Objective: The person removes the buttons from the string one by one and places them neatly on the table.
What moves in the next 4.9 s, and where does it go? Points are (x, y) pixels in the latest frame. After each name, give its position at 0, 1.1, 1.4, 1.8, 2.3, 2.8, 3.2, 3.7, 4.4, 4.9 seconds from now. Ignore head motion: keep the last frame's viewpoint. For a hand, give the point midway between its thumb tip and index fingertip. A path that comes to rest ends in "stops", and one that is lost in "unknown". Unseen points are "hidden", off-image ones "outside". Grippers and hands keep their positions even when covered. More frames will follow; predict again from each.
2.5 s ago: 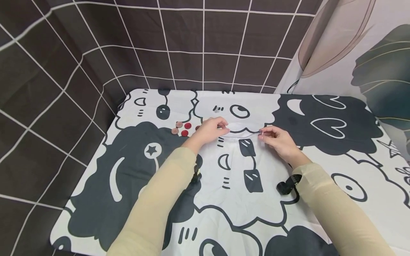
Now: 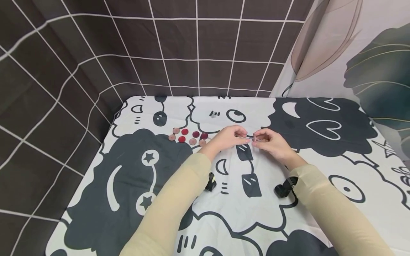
thin pale string: (250, 137) (254, 139) (254, 139) (253, 138) (251, 137) (248, 135) (247, 134) (244, 133) stops
small pinkish-brown button: (254, 138) (256, 138) (256, 139) (253, 137) (246, 135) (239, 132) (235, 131) (231, 130) (225, 129) (221, 129)
left hand: (252, 137) (258, 138) (258, 138) (256, 137) (250, 135) (243, 131) (239, 131) (235, 129) (229, 129) (224, 129)

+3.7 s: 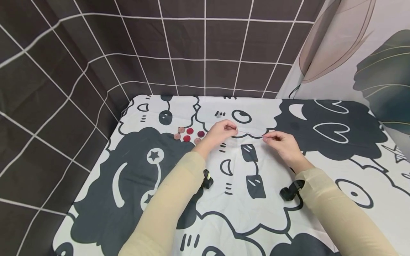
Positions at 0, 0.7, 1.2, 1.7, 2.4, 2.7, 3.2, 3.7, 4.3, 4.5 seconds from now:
thin pale string: (250, 134) (248, 133) (247, 133) (245, 133) (243, 133) (243, 132) (241, 133) (239, 137) (235, 138) (233, 138)
small pinkish-brown button: (236, 130) (230, 129) (227, 129) (223, 128) (218, 129) (216, 128) (212, 128) (207, 127) (196, 127) (192, 128)
left hand: (240, 130) (234, 129) (230, 129) (227, 128) (221, 128) (220, 129) (215, 128) (210, 127) (199, 127) (196, 128)

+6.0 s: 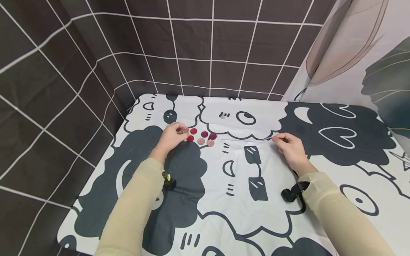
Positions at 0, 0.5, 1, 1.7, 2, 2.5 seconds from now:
small pinkish-brown button: (186, 132) (182, 134) (180, 137) (178, 140) stops
left hand: (189, 131) (184, 134) (182, 137) (179, 142) stops

